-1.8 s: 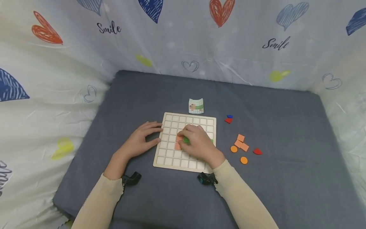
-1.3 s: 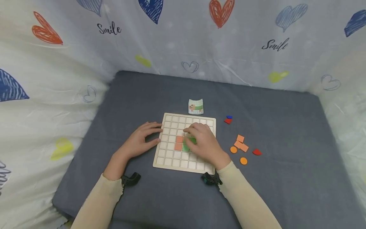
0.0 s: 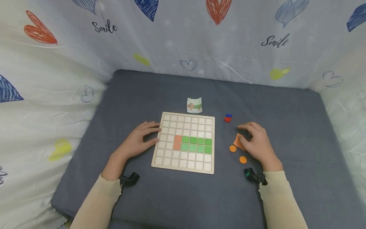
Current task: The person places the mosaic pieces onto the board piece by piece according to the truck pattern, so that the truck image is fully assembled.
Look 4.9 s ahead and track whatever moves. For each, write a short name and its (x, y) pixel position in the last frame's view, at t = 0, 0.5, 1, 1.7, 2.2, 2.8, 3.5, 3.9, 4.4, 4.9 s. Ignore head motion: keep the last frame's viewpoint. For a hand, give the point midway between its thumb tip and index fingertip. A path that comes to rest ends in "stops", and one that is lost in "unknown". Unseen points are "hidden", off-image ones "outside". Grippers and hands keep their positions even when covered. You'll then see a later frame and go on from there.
orange square tile: (239, 136) (240, 135) (239, 134) (239, 132) (222, 131) (196, 134) (185, 136) (179, 132) stops
right hand: (237, 132) (237, 134) (237, 133) (236, 132) (220, 132) (194, 134) (182, 136) (176, 133) stops

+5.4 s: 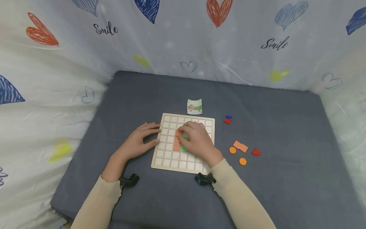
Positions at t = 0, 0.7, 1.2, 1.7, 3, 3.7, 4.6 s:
red quarter-circle tile: (228, 122) hidden hidden (227, 120) (226, 120) (211, 118) (168, 132)
right hand: (176, 134) (205, 118) (224, 118) (226, 121) (225, 121) (209, 119) (167, 134)

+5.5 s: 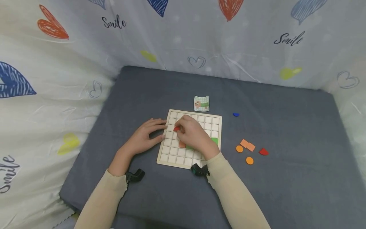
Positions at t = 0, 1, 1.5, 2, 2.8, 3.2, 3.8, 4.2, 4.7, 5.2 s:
red quarter-circle tile: (264, 152) (264, 152) (264, 152) (264, 152) (264, 152) (264, 152) (264, 152) (264, 151) (259, 148) (240, 139)
right hand: (175, 130) (176, 129) (178, 129) (200, 133) (251, 147) (260, 152) (259, 152) (260, 152) (255, 149) (236, 139)

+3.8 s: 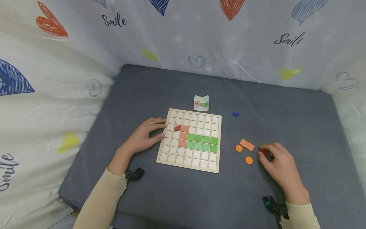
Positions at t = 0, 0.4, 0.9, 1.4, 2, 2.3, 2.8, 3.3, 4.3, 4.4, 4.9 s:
red quarter-circle tile: (263, 151) (263, 151) (259, 148) (239, 139) (205, 132) (190, 133) (175, 134) (170, 134) stops
right hand: (259, 152) (259, 151) (254, 148) (235, 138) (201, 134) (186, 134) (172, 135) (165, 135) (165, 135) (167, 133) (171, 129)

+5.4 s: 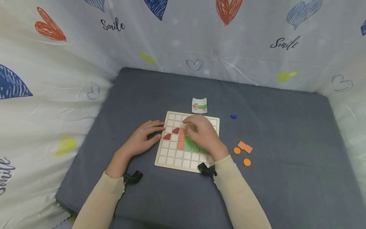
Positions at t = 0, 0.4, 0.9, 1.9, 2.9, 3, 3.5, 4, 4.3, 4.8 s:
blue semicircle tile: (233, 116) (233, 116) (233, 116) (232, 118) (232, 121) (232, 120) (217, 118) (193, 126) (181, 132) (174, 137)
right hand: (183, 125) (206, 114) (231, 113) (230, 118) (230, 120) (229, 120) (214, 120) (190, 127) (178, 134) (171, 138)

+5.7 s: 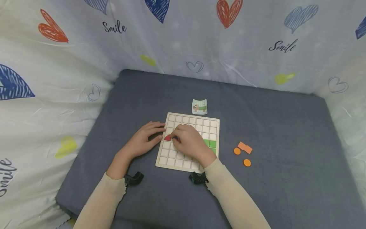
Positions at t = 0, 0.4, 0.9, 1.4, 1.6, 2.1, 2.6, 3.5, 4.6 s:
orange square tile: (248, 149) (248, 149) (248, 149) (248, 149) (248, 149) (248, 149) (249, 149) (240, 146) (185, 146)
right hand: (170, 138) (171, 138) (190, 139) (220, 141) (233, 143) (246, 149) (247, 149) (238, 147) (183, 146)

